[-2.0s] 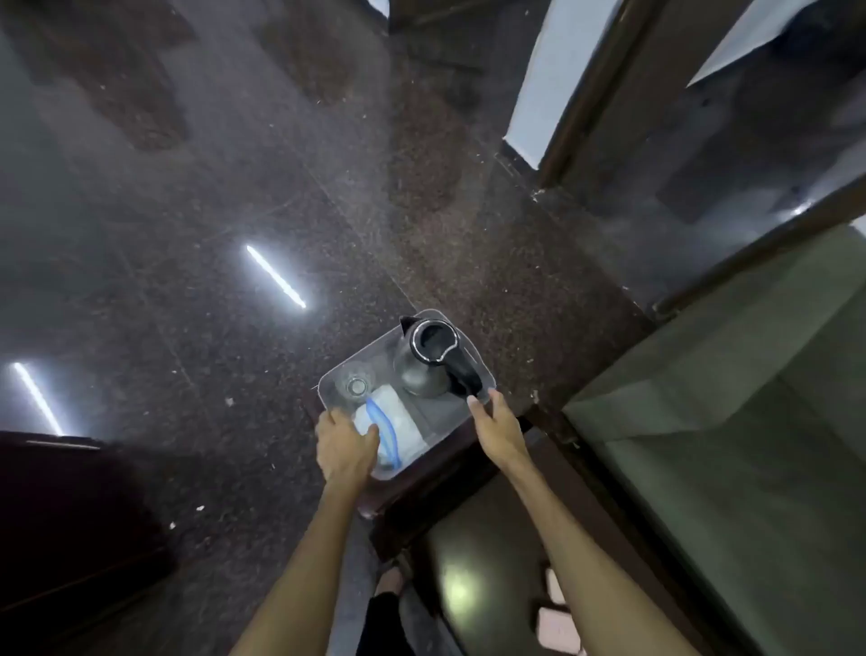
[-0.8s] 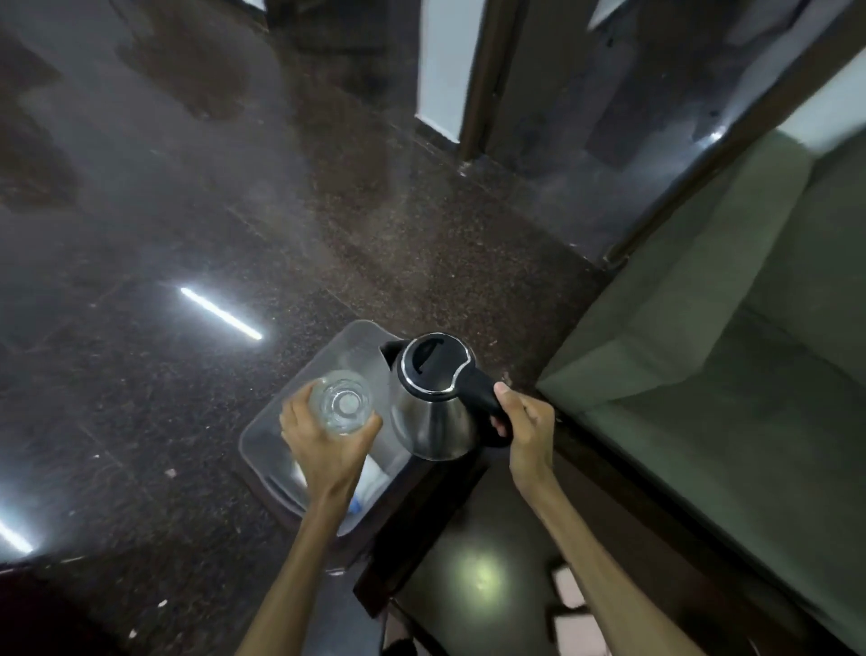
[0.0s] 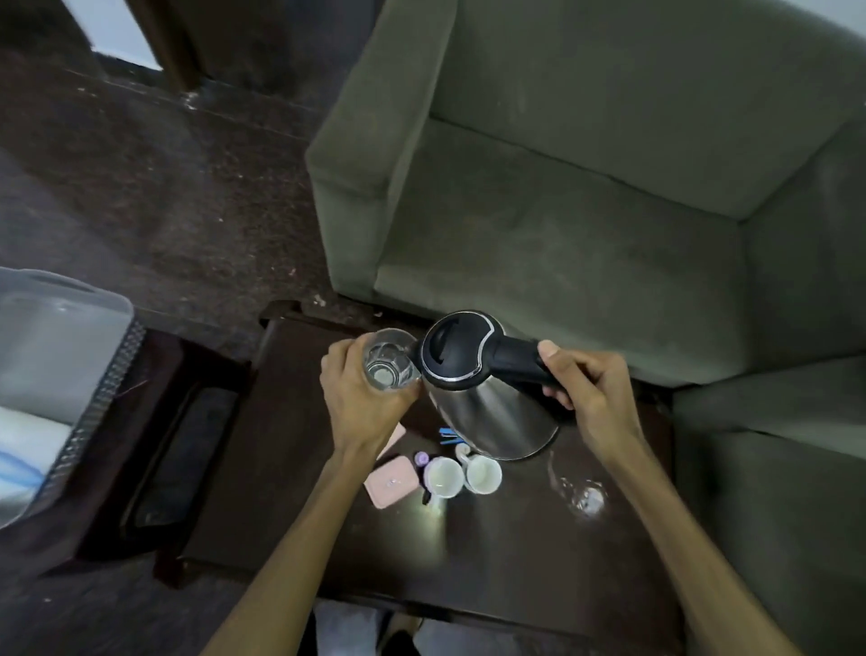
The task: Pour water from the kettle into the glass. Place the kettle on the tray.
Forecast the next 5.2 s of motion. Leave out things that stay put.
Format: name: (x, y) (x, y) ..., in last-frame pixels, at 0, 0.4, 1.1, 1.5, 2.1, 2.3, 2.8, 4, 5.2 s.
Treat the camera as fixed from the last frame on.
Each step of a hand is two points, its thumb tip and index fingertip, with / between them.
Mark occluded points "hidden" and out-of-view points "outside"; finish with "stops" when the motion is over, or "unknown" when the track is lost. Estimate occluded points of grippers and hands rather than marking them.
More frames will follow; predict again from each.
steel kettle with black handle: (484, 385) (577, 439) (584, 464) (586, 466) (588, 470) (590, 471) (591, 469) (599, 418) (390, 351)
clear drinking glass: (390, 361) (467, 399) (474, 423) (476, 421) (479, 424) (480, 425) (478, 422) (476, 400) hidden
left hand: (422, 382)/(386, 341) (491, 423)/(458, 385) (500, 440)/(467, 405) (505, 441)/(465, 404) (509, 444)/(470, 407) (509, 444)/(470, 407) (505, 446)/(470, 406) (508, 424)/(477, 389) (341, 394)/(343, 370)
right hand: (545, 343)/(545, 394) (574, 377)/(601, 423) (554, 392)/(592, 442) (557, 392)/(610, 443) (556, 393)/(599, 436) (556, 393)/(603, 436) (555, 392)/(602, 433) (668, 401)/(650, 449) (467, 347)/(462, 400)

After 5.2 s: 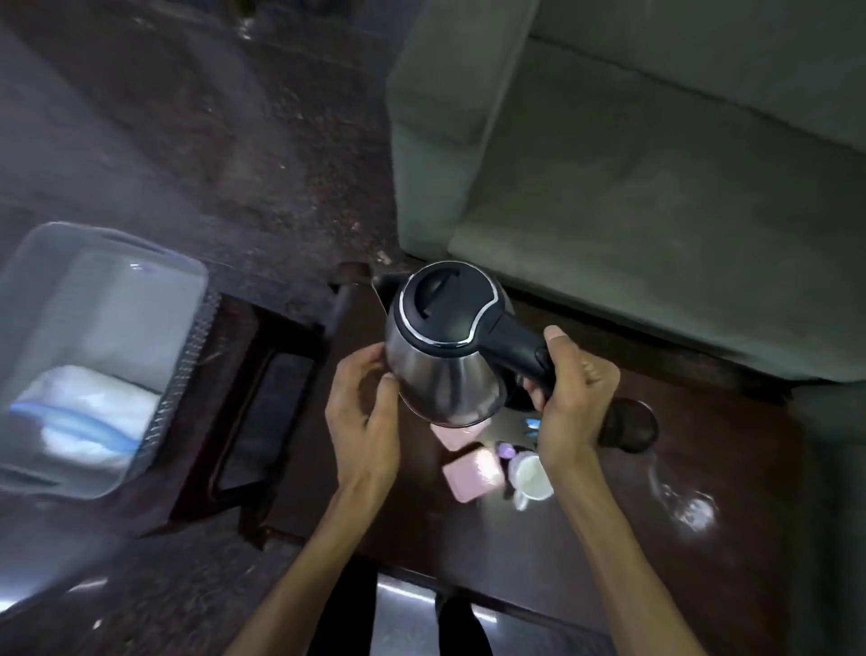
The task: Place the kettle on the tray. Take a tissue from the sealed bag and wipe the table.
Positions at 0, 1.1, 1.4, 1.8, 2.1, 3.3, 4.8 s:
steel kettle with black handle: (453, 342) outside outside stops
blue-zip plastic bag of tissues: (84, 417) (84, 417) (47, 415) outside (126, 375) (452, 440) (430, 455)
left hand: (385, 380)/(387, 350) outside (41, 437)/(5, 434) outside (120, 384)/(110, 384) (486, 470)/(481, 471) (479, 471)/(478, 469)
right hand: (553, 331)/(539, 394) (42, 247)/(68, 296) (74, 330)/(61, 326) outside/(9, 379) (194, 400)/(201, 390) (473, 460)/(476, 452) (472, 467)/(477, 456)

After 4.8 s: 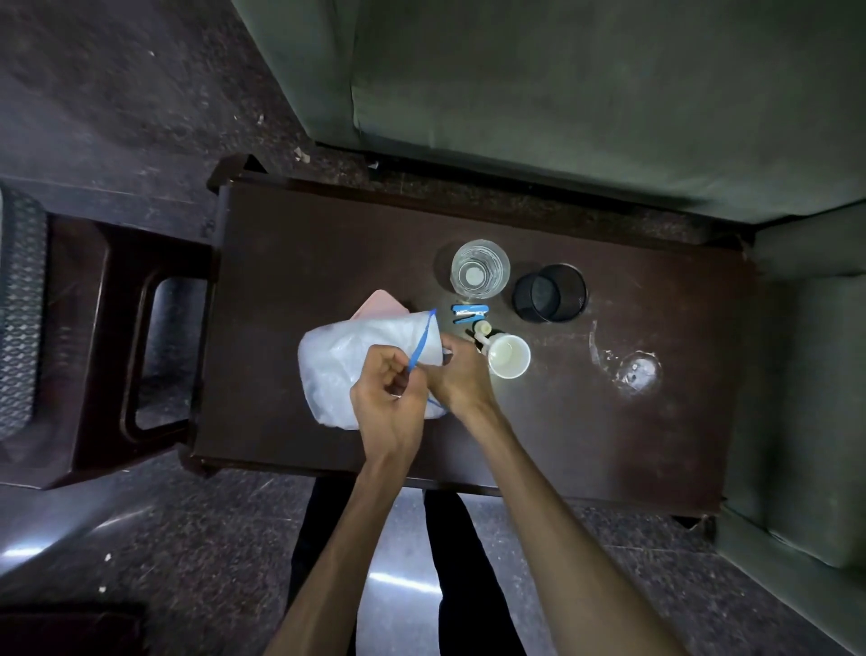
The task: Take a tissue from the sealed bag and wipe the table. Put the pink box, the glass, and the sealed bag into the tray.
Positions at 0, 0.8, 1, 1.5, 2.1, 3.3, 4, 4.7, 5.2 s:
blue-zip plastic bag of tissues: (363, 363) (404, 335) (456, 312) (467, 330) (452, 321) outside (269, 334) (275, 329) (275, 329)
white tissue: (430, 341) (460, 329) (516, 314) (543, 280) (562, 294) (580, 294) stops
small pink box: (380, 304) (380, 304) (380, 304) (380, 304) (380, 304) hidden (369, 322) (406, 302) (235, 298)
small pink box: (378, 369) (378, 369) (378, 369) (378, 369) (378, 369) (378, 369) (378, 369) (401, 361) (90, 333)
left hand: (412, 372)/(408, 370) (429, 350)/(424, 345) (486, 324)/(482, 316) (469, 357)/(467, 345) (448, 346)/(444, 337) outside (238, 357)/(244, 339) (400, 385)/(381, 362) (116, 326)/(83, 337)
right hand: (410, 369)/(416, 357) (463, 355)/(466, 315) (536, 336)/(526, 310) (569, 296)/(578, 274) (564, 282)/(584, 269) outside (328, 292)/(322, 283) (373, 331)/(387, 288) (111, 297)/(184, 285)

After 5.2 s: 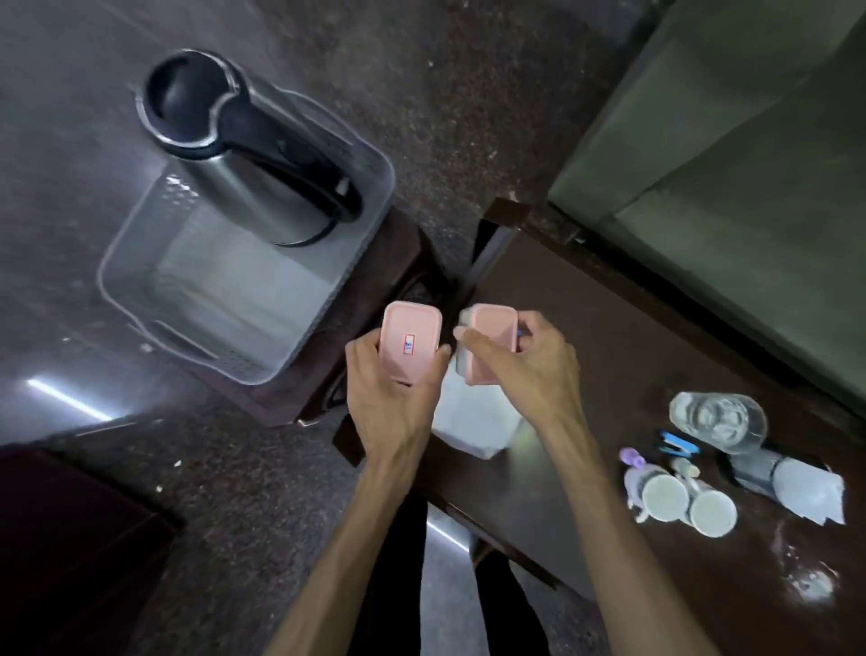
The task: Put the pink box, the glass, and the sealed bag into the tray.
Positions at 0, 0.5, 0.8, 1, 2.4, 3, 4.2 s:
blue-zip plastic bag of tissues: (474, 413) (474, 413) (474, 413) (474, 413) (474, 413) (474, 413) (480, 369)
small pink box: (489, 341) (519, 366) (565, 408) (567, 417) (597, 443) stops
small pink box: (410, 341) (449, 370) (519, 438) (524, 447) (531, 456) stops
white cup: (660, 495) (660, 495) (660, 495) (660, 495) (606, 464) (222, 307) (233, 340)
white cup: (712, 513) (712, 513) (712, 513) (712, 513) (679, 470) (266, 256) (274, 283)
left hand: (445, 350)/(399, 341) (473, 389)/(429, 368) (536, 462)/(497, 440) (546, 467)/(503, 448) (614, 515)/(614, 512) (248, 336)/(244, 328) (439, 366)/(437, 365)
right hand: (462, 328)/(495, 331) (479, 361)/(520, 356) (546, 426)/(576, 404) (552, 435)/(587, 413) (669, 514)/(660, 490) (289, 295)/(279, 283) (504, 384)/(506, 383)

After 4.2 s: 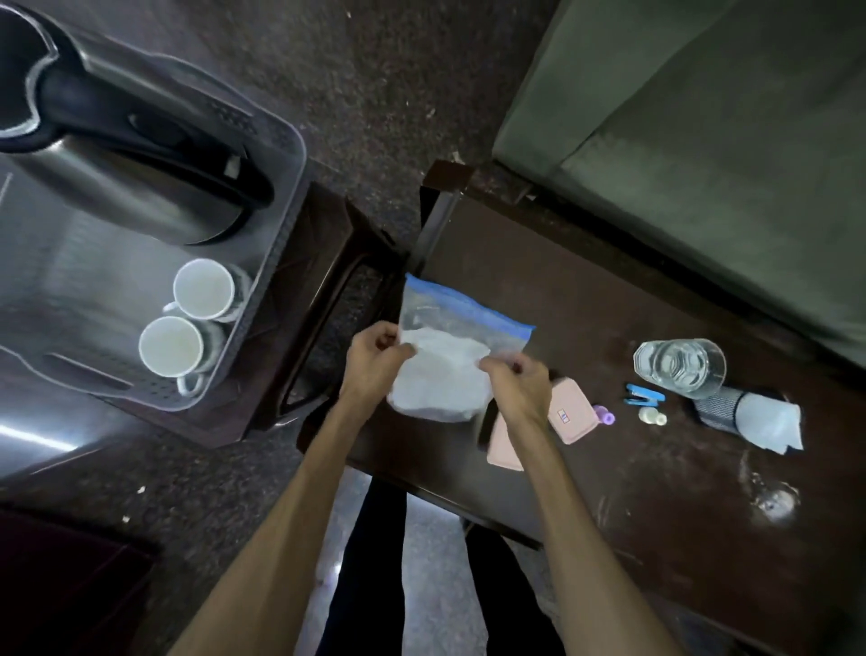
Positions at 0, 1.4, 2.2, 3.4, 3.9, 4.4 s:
blue-zip plastic bag of tissues: (453, 352) (80, 304) (105, 269) (91, 261) stops
small pink box: (571, 410) (571, 410) (571, 410) (549, 389) (544, 390) (272, 313)
small pink box: (505, 445) (505, 445) (505, 445) (517, 418) (513, 411) (182, 297)
left hand: (410, 351)/(407, 351) outside/(8, 248) (87, 281)/(77, 283) (531, 435)/(521, 395) (540, 437)/(500, 389) (219, 322)/(139, 235)
right hand: (481, 362)/(483, 361) (105, 312)/(103, 282) (108, 331)/(111, 315) (555, 423)/(549, 397) (551, 425)/(570, 372) (217, 320)/(280, 295)

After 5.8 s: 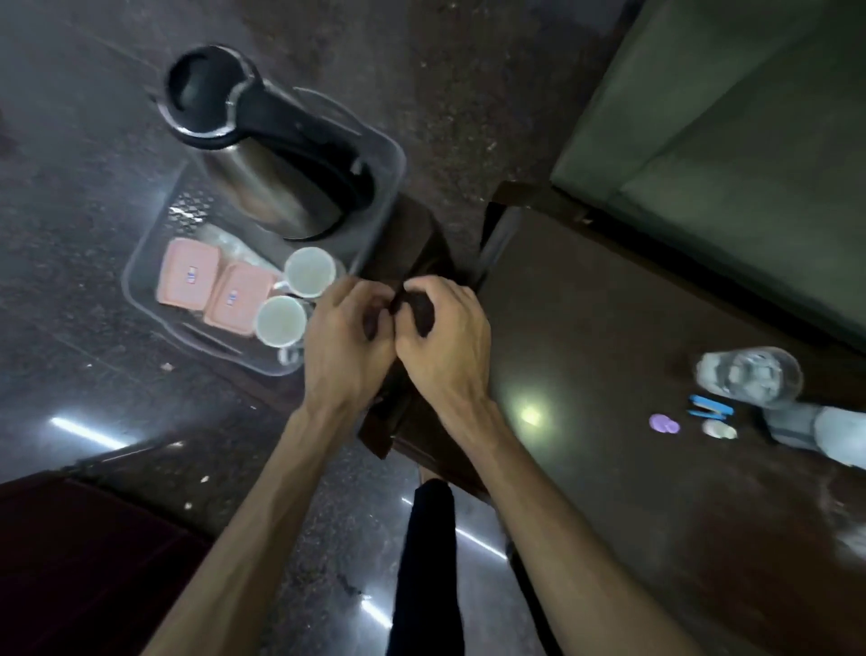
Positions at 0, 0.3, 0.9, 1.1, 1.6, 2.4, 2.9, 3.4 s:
small purple bottle: (663, 423) (663, 423) (667, 439) (598, 421) (326, 271) (254, 249) stops
small cream bottle: (719, 430) (719, 430) (714, 450) (629, 426) (351, 265) (275, 249) stops
small blue stapler: (710, 407) (710, 407) (710, 407) (710, 407) (710, 407) (710, 407) (729, 421) (657, 410)
left hand: (386, 312)/(388, 299) (620, 429)/(616, 404) (693, 460)/(691, 453) (645, 442)/(641, 435) (306, 266)/(300, 260) (506, 348)/(506, 337) (732, 457)/(742, 451) (658, 424)/(660, 409)
right hand: (408, 313)/(411, 289) (644, 423)/(648, 400) (741, 467)/(736, 459) (662, 443)/(668, 431) (322, 263)/(328, 246) (525, 347)/(524, 336) (747, 449)/(768, 423) (666, 420)/(677, 419)

